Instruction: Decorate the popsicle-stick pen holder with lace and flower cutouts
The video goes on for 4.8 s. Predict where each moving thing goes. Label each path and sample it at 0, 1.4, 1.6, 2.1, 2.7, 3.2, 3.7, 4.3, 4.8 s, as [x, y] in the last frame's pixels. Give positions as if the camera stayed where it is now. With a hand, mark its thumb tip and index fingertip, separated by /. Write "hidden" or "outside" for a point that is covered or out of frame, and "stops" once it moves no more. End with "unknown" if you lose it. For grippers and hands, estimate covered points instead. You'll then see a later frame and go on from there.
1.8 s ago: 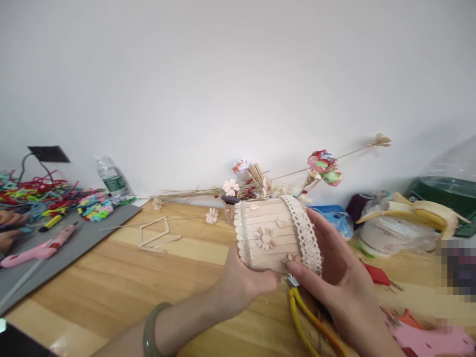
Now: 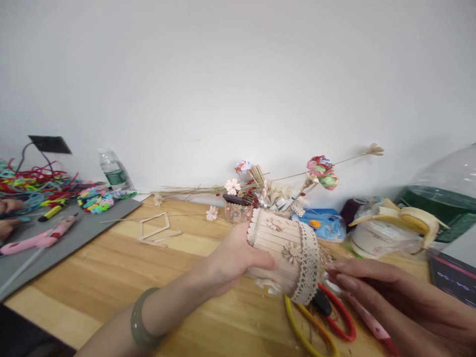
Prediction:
popsicle-stick pen holder with lace and flowers: [284, 254] [284, 253] [284, 252] [282, 247] stops
left hand: [283, 271]/[288, 234] [289, 278]/[293, 240] [289, 276]/[294, 238] [290, 269]/[288, 233] [295, 272]/[288, 234] [292, 269]/[284, 233] [295, 268]/[287, 232] [291, 268]/[286, 231] [290, 269]/[284, 228]
right hand: [341, 279]/[330, 272] [318, 276]/[317, 274] [320, 278]/[318, 271] [318, 274]/[316, 273] [326, 277]/[325, 269] [314, 264]/[315, 263] [313, 276]/[308, 269] [315, 269]/[315, 271] [318, 270]/[311, 269]

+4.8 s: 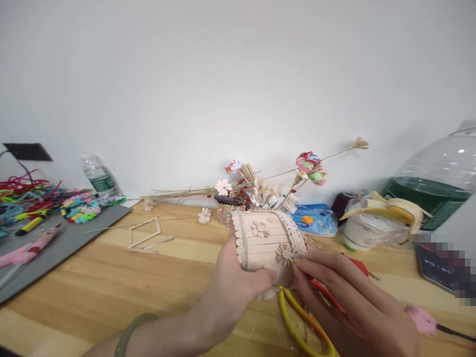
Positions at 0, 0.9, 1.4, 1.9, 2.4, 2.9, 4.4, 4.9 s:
popsicle-stick pen holder with lace and flowers: [269, 245] [268, 246] [270, 248] [267, 246] [270, 246] [278, 254] [272, 252] [273, 253]
left hand: [279, 270]/[272, 227] [279, 268]/[274, 230] [280, 269]/[277, 233] [280, 269]/[275, 234] [281, 271]/[278, 234] [286, 279]/[281, 239] [297, 277]/[281, 239] [295, 277]/[281, 238]
right hand: [307, 269]/[300, 268] [305, 265]/[299, 272] [300, 264]/[304, 273] [296, 269]/[298, 274] [302, 265]/[300, 275] [352, 266]/[352, 290] [298, 260]/[295, 243] [302, 261]/[296, 245]

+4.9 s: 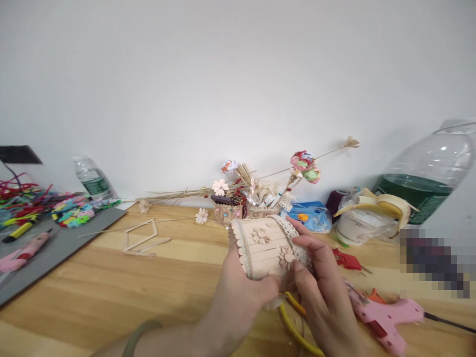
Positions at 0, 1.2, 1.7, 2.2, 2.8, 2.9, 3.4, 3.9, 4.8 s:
popsicle-stick pen holder with lace and flowers: [269, 250] [269, 249] [265, 245] [267, 244] [272, 243] [272, 242] [265, 240] [271, 241] [243, 237]
left hand: [291, 273]/[277, 235] [277, 268]/[268, 230] [276, 264]/[270, 233] [274, 264]/[268, 233] [278, 270]/[275, 237] [279, 270]/[277, 236] [279, 268]/[280, 235] [272, 266]/[275, 234] [233, 255]/[244, 233]
right hand: [297, 257]/[291, 242] [310, 259]/[306, 255] [362, 278]/[361, 285] [356, 277]/[350, 273] [318, 255]/[308, 247] [312, 258]/[305, 254] [302, 255]/[299, 254] [338, 256]/[332, 266] [246, 275]/[252, 268]

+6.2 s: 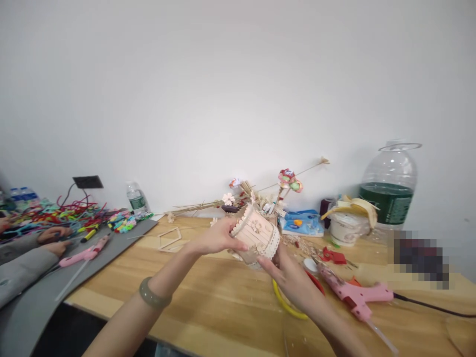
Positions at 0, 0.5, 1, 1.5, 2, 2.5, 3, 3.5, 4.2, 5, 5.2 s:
popsicle-stick pen holder with lace and flowers: [255, 236] [253, 237] [252, 237] [253, 242] [253, 244] [252, 244] [259, 252] [261, 253] [263, 251] [265, 246] [266, 246]
left hand: [250, 252]/[254, 237] [246, 250]/[249, 238] [241, 257]/[243, 248] [238, 262]/[240, 255] [240, 270]/[242, 262] [241, 270]/[242, 266] [246, 286]/[260, 255] [267, 278]/[272, 250] [273, 278]/[280, 247] [276, 274]/[285, 244] [276, 275]/[284, 243]
right hand: [259, 255]/[259, 240] [332, 234]/[320, 252] [305, 243]/[305, 264] [301, 241]/[294, 246] [274, 246]/[270, 250] [293, 234]/[293, 241] [271, 261]/[276, 232] [272, 268]/[276, 239] [272, 267]/[279, 242] [276, 267]/[278, 238] [277, 265]/[279, 237]

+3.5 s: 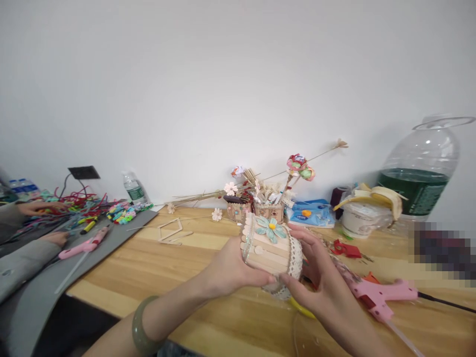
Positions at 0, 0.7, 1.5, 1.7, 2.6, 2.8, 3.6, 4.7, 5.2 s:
popsicle-stick pen holder with lace and flowers: [271, 252] [274, 250] [276, 244] [277, 244] [271, 247] [244, 221] [227, 188] [233, 192] [234, 191]
dark green and black utility knife: [300, 264] [300, 264] [300, 264] [300, 264] [300, 264] [300, 264] [285, 245] [347, 226] hidden
left hand: [280, 285]/[284, 249] [287, 285]/[295, 246] [291, 280]/[301, 243] [291, 280]/[300, 242] [271, 264]/[277, 240] [253, 231]/[251, 214] [236, 188]/[227, 179] [243, 192]/[233, 181] [243, 193]/[235, 182]
right hand: [284, 268]/[288, 236] [285, 268]/[292, 239] [289, 267]/[291, 235] [289, 266]/[291, 233] [322, 233]/[312, 232] [369, 218]/[385, 239] [288, 253]/[290, 244] [340, 225]/[338, 225] [307, 213]/[312, 206]

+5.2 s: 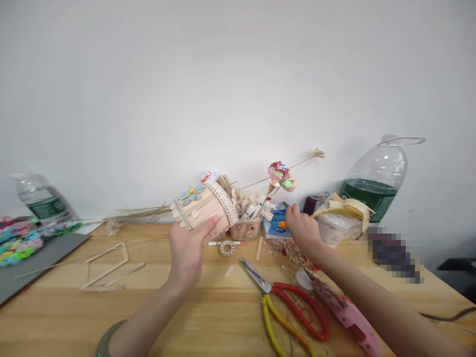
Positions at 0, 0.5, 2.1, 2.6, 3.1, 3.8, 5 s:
popsicle-stick pen holder with lace and flowers: [205, 210] [205, 210] [237, 228] [238, 231] [244, 237] [246, 237] [253, 237]
left hand: [219, 213]/[206, 196] [218, 213]/[206, 196] [252, 240]/[244, 219] [257, 245]/[248, 223] [263, 254]/[257, 232] [263, 257]/[263, 239] [265, 265]/[266, 248]

